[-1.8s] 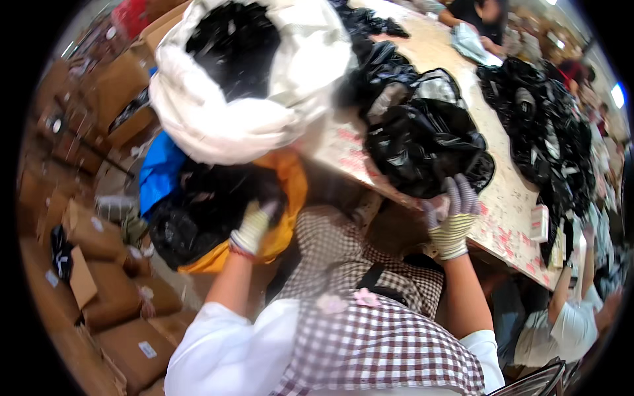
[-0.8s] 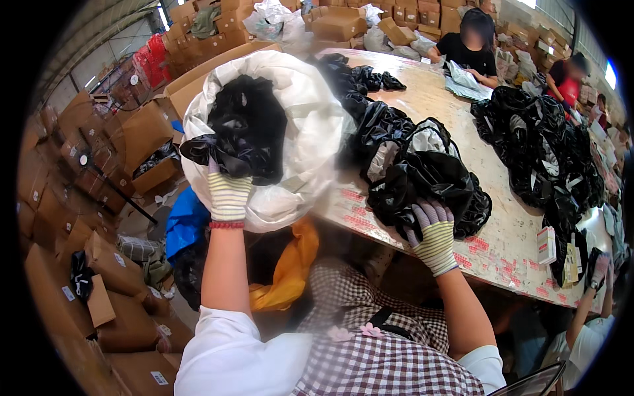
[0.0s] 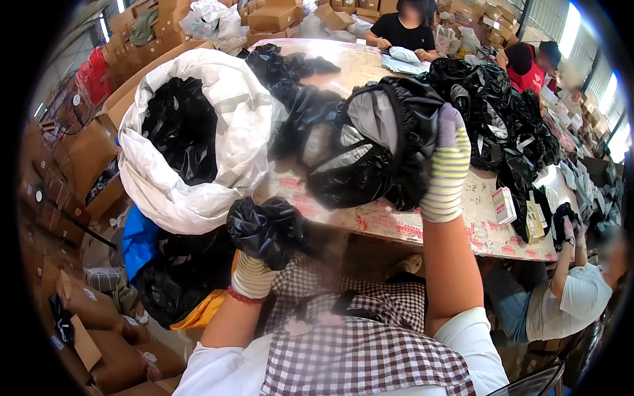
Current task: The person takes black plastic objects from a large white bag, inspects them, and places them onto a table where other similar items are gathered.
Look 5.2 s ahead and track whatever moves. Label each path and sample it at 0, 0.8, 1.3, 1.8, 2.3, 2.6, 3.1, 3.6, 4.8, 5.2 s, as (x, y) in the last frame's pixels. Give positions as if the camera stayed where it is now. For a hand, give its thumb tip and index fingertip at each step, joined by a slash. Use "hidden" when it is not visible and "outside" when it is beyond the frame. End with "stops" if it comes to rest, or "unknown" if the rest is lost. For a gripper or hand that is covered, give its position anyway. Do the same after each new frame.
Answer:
black cap with grey lining: (396, 139) (383, 192) (363, 218) (481, 190) (484, 143) hidden hidden hidden hidden hidden
glossy black cap: (266, 230) (356, 205) (354, 211) (477, 196) (485, 146) hidden hidden hidden hidden hidden
black cap with grey lining: hidden hidden hidden hidden (171, 126) (194, 257) (210, 247) (201, 213) (328, 223) (311, 208)
black cap with grey lining: (347, 173) (347, 173) (347, 173) (347, 173) (347, 173) (347, 173) (347, 173) (338, 199) (336, 231) (318, 219)
left hand: (252, 217)/(277, 213) (353, 202)/(355, 187) (338, 207)/(345, 185) (387, 264)/(415, 221) (147, 153)/(144, 144) (186, 232)/(174, 223) (231, 257)/(217, 251) (199, 216)/(192, 194) (336, 219)/(338, 203) (322, 201)/(320, 175)
right hand: (445, 108)/(427, 111) (397, 195)/(401, 180) (397, 298)/(397, 272) (527, 138)/(520, 126) (485, 182)/(501, 162) (465, 231)/(470, 215) (399, 234)/(397, 225) (362, 214)/(358, 202) (353, 288)/(351, 281) (342, 303)/(345, 291)

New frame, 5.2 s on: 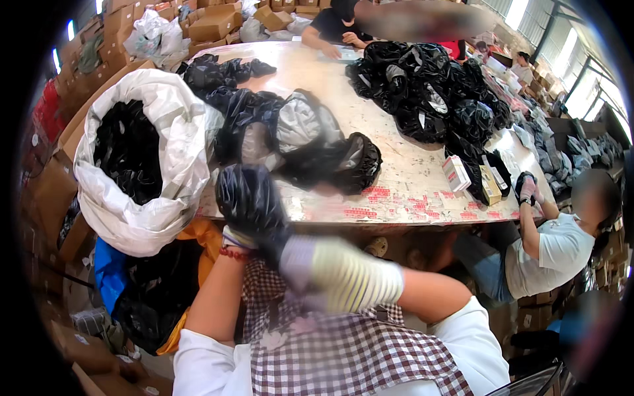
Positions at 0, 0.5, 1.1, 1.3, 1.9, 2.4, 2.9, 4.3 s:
black cap with grey lining: (253, 206) (287, 237) (380, 187) (459, 106) hidden hidden hidden hidden
black cap with grey lining: (260, 216) (290, 232) (381, 176) (459, 103) hidden hidden hidden hidden
black cap with grey lining: hidden hidden hidden hidden (128, 265) (177, 282) (170, 283) (308, 208)
black cap with grey lining: hidden hidden hidden (319, 168) (319, 168) (319, 168) (321, 166) (320, 209)
left hand: (266, 199)/(259, 174) (302, 221)/(311, 210) (299, 226)/(313, 169) (170, 147)/(161, 128) (131, 260)/(115, 257) (179, 272)/(172, 266) (157, 283)/(148, 275) (306, 216)/(307, 203)
right hand: (296, 293)/(296, 280) (309, 267)/(317, 258) (401, 127)/(416, 131) (485, 96)/(493, 81) (362, 171)/(355, 156) (348, 156)/(351, 128) (341, 142)/(345, 137) (328, 239)/(328, 219)

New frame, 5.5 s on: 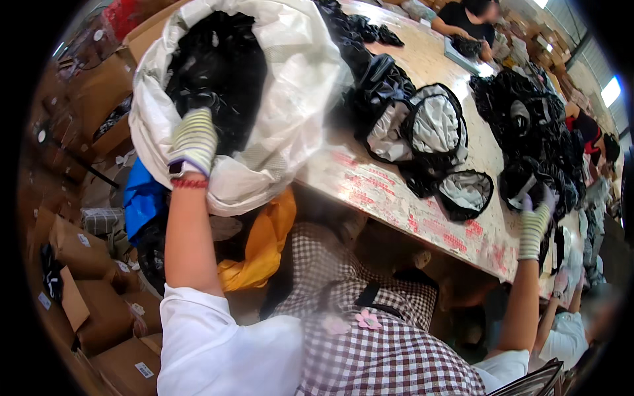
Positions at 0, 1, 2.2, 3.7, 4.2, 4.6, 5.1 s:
black cap with grey lining: (436, 122) (388, 202) (409, 219) (413, 217) (420, 206) (416, 213) (422, 210)
glossy black cap: (206, 89) (216, 226) (395, 205) (404, 213) (421, 208) (412, 223) (419, 221)
left hand: (204, 129)/(202, 116) (236, 241)/(220, 213) (383, 228)/(397, 210) (432, 206)/(445, 208) (408, 204)/(418, 206) (399, 181)/(411, 184) (448, 221)/(451, 215)
right hand: (526, 192)/(544, 181) (408, 239)/(419, 206) (442, 203)/(440, 197) (468, 222)/(455, 216) (398, 287)/(392, 273) (457, 199)/(444, 198) (426, 199)/(441, 191)

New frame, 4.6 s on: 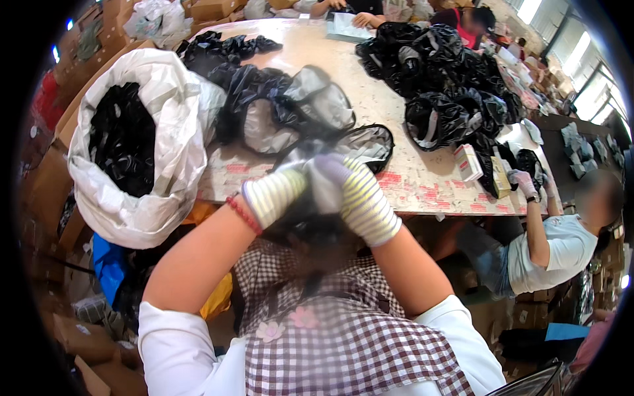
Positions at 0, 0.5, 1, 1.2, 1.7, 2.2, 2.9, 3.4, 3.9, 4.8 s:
black cap with grey lining: (317, 188) (316, 183) (358, 217) (414, 99) hidden hidden hidden hidden hidden hidden
glossy black cap: (312, 198) (311, 193) (355, 232) (405, 109) hidden hidden hidden hidden hidden hidden
glossy black cap: hidden hidden hidden hidden hidden (117, 170) (160, 277) (143, 282) (237, 303) (263, 212)
black cap with grey lining: (269, 126) (269, 126) (269, 126) (269, 126) (269, 126) (269, 126) (269, 126) (274, 129) (288, 133) (280, 240)
left hand: (299, 168)/(311, 165) (330, 180)/(339, 175) (349, 190)/(366, 181) (287, 184)/(313, 140) (133, 158)/(131, 145) (93, 172)/(97, 173) (194, 297)/(183, 285) (150, 272)/(148, 267) (247, 294)/(247, 277) (285, 211)/(284, 195)
right hand: (321, 156)/(311, 161) (316, 171)/(328, 159) (363, 149)/(358, 144) (464, 85)/(458, 62) (341, 132)/(343, 113) (296, 156)/(292, 141) (298, 155)/(295, 143) (307, 147)/(307, 127) (337, 150)/(330, 137) (289, 217)/(288, 207)

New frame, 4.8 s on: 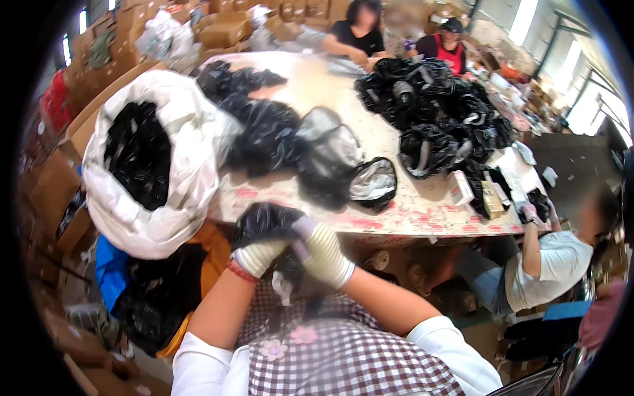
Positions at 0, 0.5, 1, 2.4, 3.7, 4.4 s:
glossy black cap: (269, 233) (287, 230) (458, 93) hidden hidden hidden
black cap with grey lining: (285, 257) (304, 245) (458, 86) hidden hidden hidden
glossy black cap: hidden hidden hidden (80, 192) (287, 307) (254, 264)
black cap with grey lining: (325, 173) (325, 173) (325, 173) (325, 173) (336, 175) (310, 205)
left hand: (289, 233)/(289, 219) (299, 222)/(298, 202) (214, 244)/(215, 227) (115, 201)/(107, 182) (278, 319)/(282, 309) (251, 270)/(255, 249)
right hand: (294, 237)/(293, 228) (314, 238)/(307, 246) (498, 107)/(498, 94) (330, 201)/(330, 181) (336, 174)/(342, 159) (310, 223)/(314, 204)

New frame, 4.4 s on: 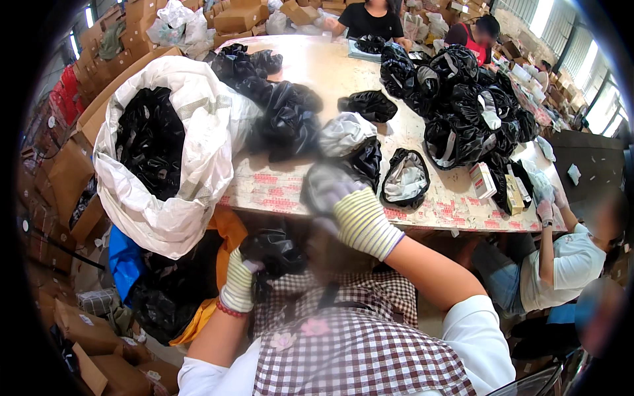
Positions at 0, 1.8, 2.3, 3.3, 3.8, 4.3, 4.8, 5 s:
glossy black cap: (272, 253) (384, 211) hidden hidden hidden hidden hidden hidden
black cap with grey lining: (332, 193) (388, 200) hidden hidden hidden hidden hidden hidden
glossy black cap: hidden hidden hidden (129, 263) (185, 294) (183, 274) (304, 180) (352, 195)
black cap with grey lining: (347, 135) (347, 135) (347, 135) (359, 169) (355, 169) (355, 176) (343, 183) (350, 185)
left hand: (269, 260)/(274, 238) (337, 245)/(343, 215) (219, 231)/(221, 223) (132, 255)/(117, 244) (215, 300)/(209, 291) (191, 279)/(181, 276) (286, 211)/(266, 176) (337, 188)/(345, 163)
right hand: (331, 212)/(336, 192) (419, 147)/(410, 152) (390, 134)/(394, 121) (378, 176)/(384, 158) (382, 170)/(391, 142) (370, 171)/(383, 158) (354, 155)/(350, 143) (363, 152)/(352, 158)

